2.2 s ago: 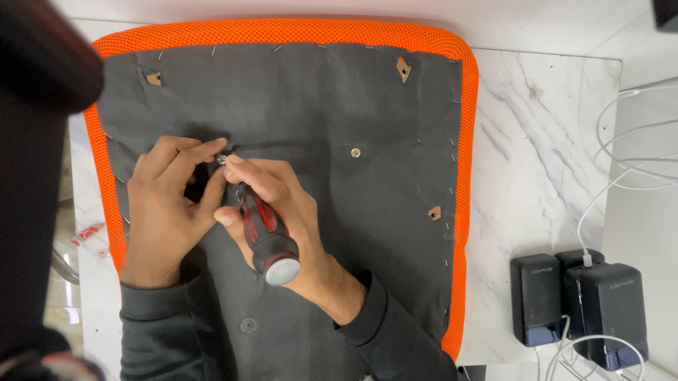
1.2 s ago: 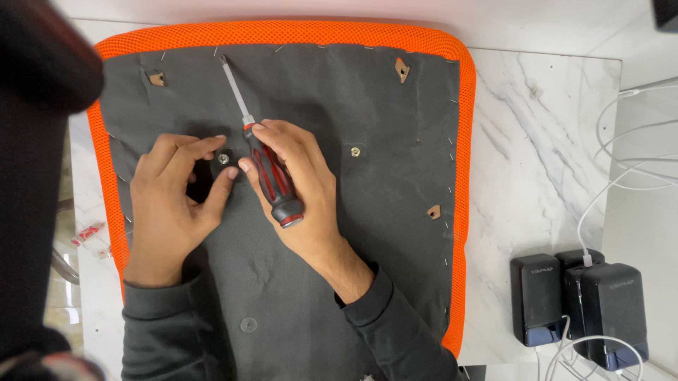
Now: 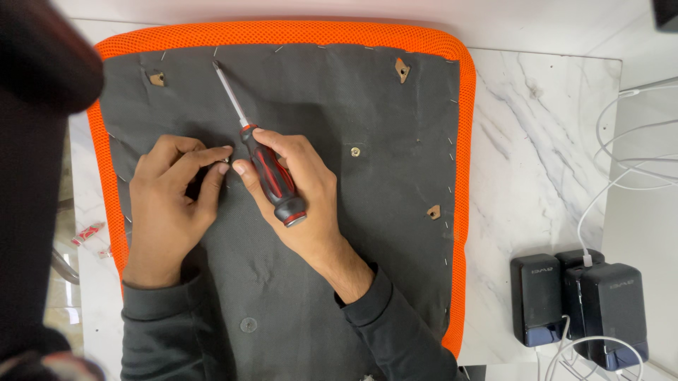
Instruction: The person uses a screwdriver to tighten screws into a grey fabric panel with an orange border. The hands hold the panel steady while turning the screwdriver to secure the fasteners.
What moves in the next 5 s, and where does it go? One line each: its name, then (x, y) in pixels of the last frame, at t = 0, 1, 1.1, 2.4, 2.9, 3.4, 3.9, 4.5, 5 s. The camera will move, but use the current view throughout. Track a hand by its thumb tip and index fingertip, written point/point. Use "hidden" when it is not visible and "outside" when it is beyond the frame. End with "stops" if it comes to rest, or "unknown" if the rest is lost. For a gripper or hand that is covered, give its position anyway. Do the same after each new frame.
red and black screwdriver: (255, 146) (256, 146) (256, 146) (267, 148) (262, 142) (281, 165) (308, 166) stops
left hand: (228, 165)/(222, 152) (231, 166)/(224, 151) (232, 164)/(221, 151) (233, 165)/(222, 149) (241, 177)/(219, 153) (235, 166)/(220, 153) (236, 167)/(220, 154) (235, 166)/(224, 152) (238, 177)/(215, 154)
right hand: (236, 167)/(255, 134) (235, 171)/(258, 134) (236, 172)/(258, 135) (246, 176)/(272, 139) (249, 161)/(262, 137) (268, 178)/(291, 155) (337, 164)/(327, 153) (335, 160)/(331, 152) (344, 158)/(333, 148)

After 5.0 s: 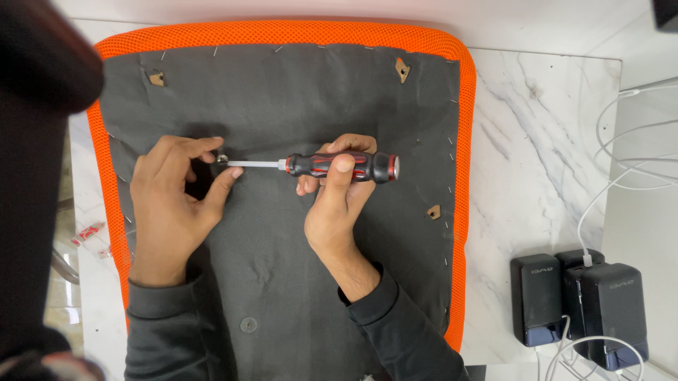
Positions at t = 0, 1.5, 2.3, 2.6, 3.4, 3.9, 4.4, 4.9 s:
red and black screwdriver: (307, 165) (261, 215) (206, 218) (210, 213) (218, 211) (274, 131) (265, 115) (263, 122)
left hand: (236, 177)/(213, 154) (237, 178)/(222, 159) (232, 166)/(227, 157) (244, 163)/(224, 160) (237, 175)/(223, 157) (229, 171)/(221, 155) (229, 164)/(222, 155) (231, 160)/(217, 161)
right hand: (343, 158)/(332, 148) (216, 255)/(269, 210) (212, 240)/(216, 229) (195, 250)/(212, 218) (203, 236)/(214, 199) (263, 165)/(308, 131) (270, 153)/(272, 144) (268, 155)/(272, 150)

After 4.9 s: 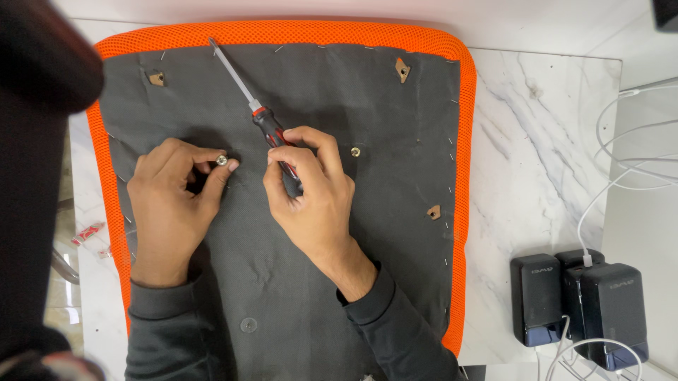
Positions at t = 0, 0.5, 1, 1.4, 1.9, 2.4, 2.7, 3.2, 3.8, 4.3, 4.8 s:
red and black screwdriver: (266, 122) (260, 122) (247, 130) (242, 152) (241, 162) (257, 173) (274, 191) (279, 202) stops
right hand: (271, 155)/(275, 150) (264, 157)/(268, 145) (252, 168)/(261, 163) (247, 178)/(255, 176) (247, 201)/(226, 165) (255, 194)/(238, 174) (245, 188)/(246, 179) (240, 182)/(232, 164) (250, 189)/(228, 164) stops

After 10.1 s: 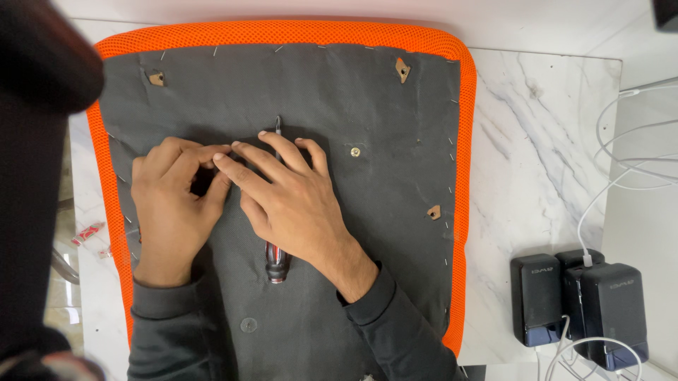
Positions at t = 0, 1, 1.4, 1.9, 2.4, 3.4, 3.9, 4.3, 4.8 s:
red and black screwdriver: (278, 201) (278, 201) (278, 201) (278, 201) (278, 201) (280, 206) (261, 195) (263, 191) (275, 187)
silver screw: hidden (215, 165) (217, 162) (210, 164) (252, 168) (304, 148) (282, 175) (282, 175) hidden
left hand: (232, 168)/(223, 159) (230, 171)/(222, 159) (234, 159)/(221, 159) (220, 158)/(208, 160) (251, 167)/(240, 162) (293, 185)/(273, 179) (268, 161)/(260, 147) (258, 156)/(256, 145) (257, 151)/(254, 140)
right hand: (248, 188)/(219, 160) (248, 187)/(222, 163) (244, 194)/(214, 169) (245, 189)/(216, 157) (242, 172)/(251, 159) (301, 150)/(303, 136) (292, 161)/(293, 154) (291, 163)/(285, 153) (291, 188)/(258, 178)

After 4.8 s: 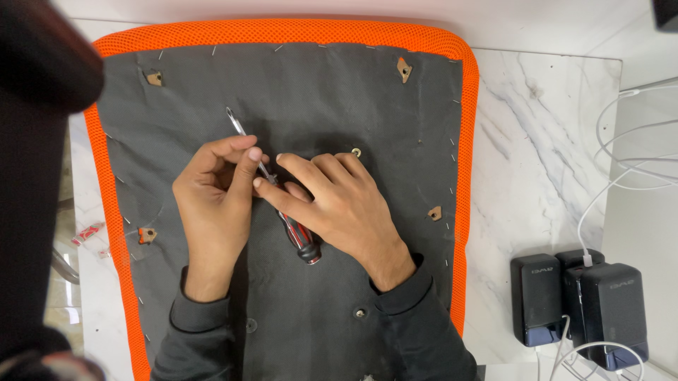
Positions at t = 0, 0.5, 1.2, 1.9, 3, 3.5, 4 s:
red and black screwdriver: (274, 187) (282, 191) (420, 177) (425, 190) (402, 184) (395, 164) (390, 141)
left hand: (256, 151)/(254, 140) (258, 166)/(273, 138) (329, 153)/(325, 145) (335, 170)/(313, 182) (314, 164)/(293, 167) (313, 190)/(326, 149) (298, 198)/(311, 201)
right hand: (290, 188)/(257, 179) (287, 185)/(272, 175) (395, 157)/(409, 142) (399, 176)/(420, 142) (371, 163)/(389, 139) (351, 158)/(443, 108) (355, 149)/(388, 133)

